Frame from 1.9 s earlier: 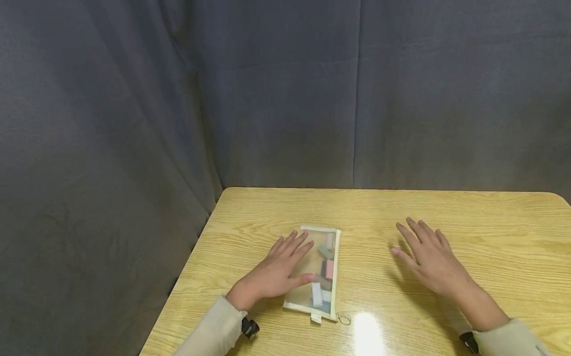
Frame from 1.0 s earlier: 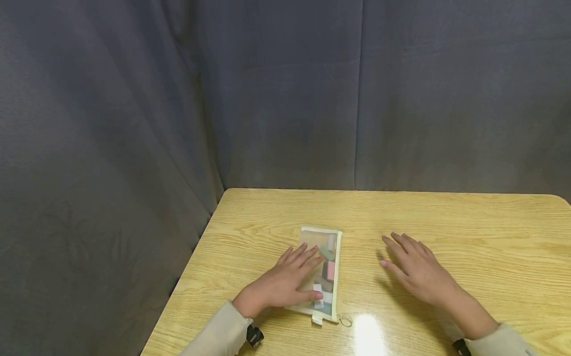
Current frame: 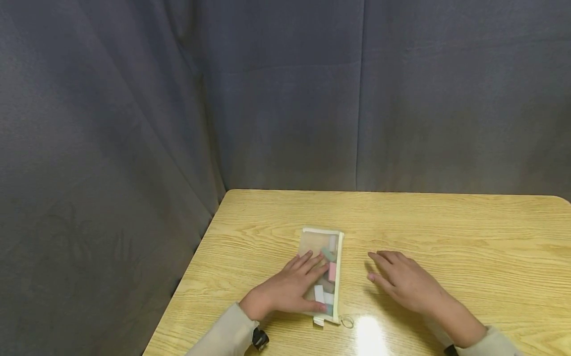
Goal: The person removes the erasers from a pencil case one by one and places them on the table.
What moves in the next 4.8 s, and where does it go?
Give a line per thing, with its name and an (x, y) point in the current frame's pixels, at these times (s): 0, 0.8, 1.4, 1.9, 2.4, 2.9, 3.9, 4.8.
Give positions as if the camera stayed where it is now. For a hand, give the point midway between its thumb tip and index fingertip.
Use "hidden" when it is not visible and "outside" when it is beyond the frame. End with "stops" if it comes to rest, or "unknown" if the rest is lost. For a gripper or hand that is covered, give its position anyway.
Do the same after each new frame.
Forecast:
right hand: (365, 259) (355, 270) (349, 278) (346, 287) (344, 295) (342, 303) (344, 309) (343, 310)

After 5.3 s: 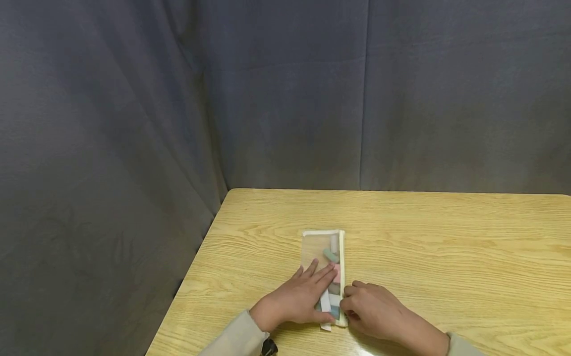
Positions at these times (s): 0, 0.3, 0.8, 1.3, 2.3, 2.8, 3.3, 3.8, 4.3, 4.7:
right hand: (346, 310) (345, 308) (347, 311) (347, 306) (349, 292) (348, 284) (350, 280) (349, 277) (350, 271) (351, 268)

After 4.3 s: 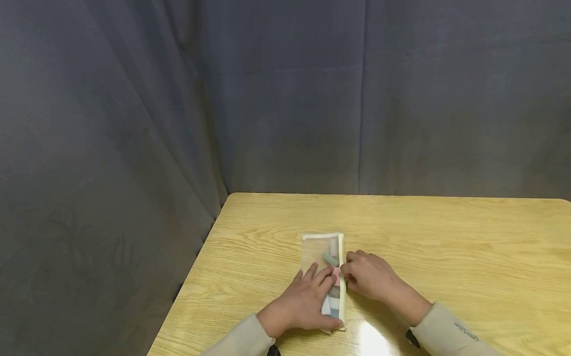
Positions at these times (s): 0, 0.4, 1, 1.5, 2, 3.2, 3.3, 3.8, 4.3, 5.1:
right hand: (349, 274) (350, 271) (349, 267) (349, 263) (348, 261) (348, 254) (348, 253) (349, 250) (348, 245) (350, 237)

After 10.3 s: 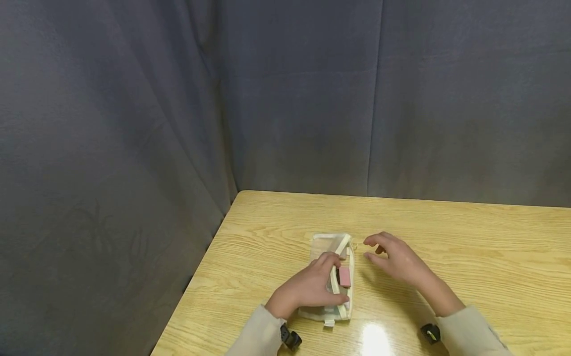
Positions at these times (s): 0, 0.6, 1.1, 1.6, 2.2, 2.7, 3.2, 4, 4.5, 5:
pink eraser: (344, 277) (344, 277) (344, 277) (344, 277) (344, 277) (344, 276) (345, 276) (345, 274) (351, 272) (357, 269)
right hand: (361, 246) (352, 253) (348, 262) (346, 268) (344, 271) (343, 273) (344, 274) (345, 271) (348, 269) (355, 266)

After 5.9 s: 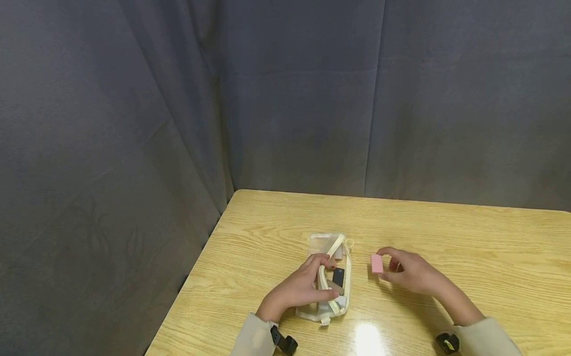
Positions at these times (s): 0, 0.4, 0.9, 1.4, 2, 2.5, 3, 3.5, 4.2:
pink eraser: (377, 263) (386, 263) (395, 263) (400, 266) stops
right hand: (373, 260) (381, 260) (389, 260) (395, 263) stops

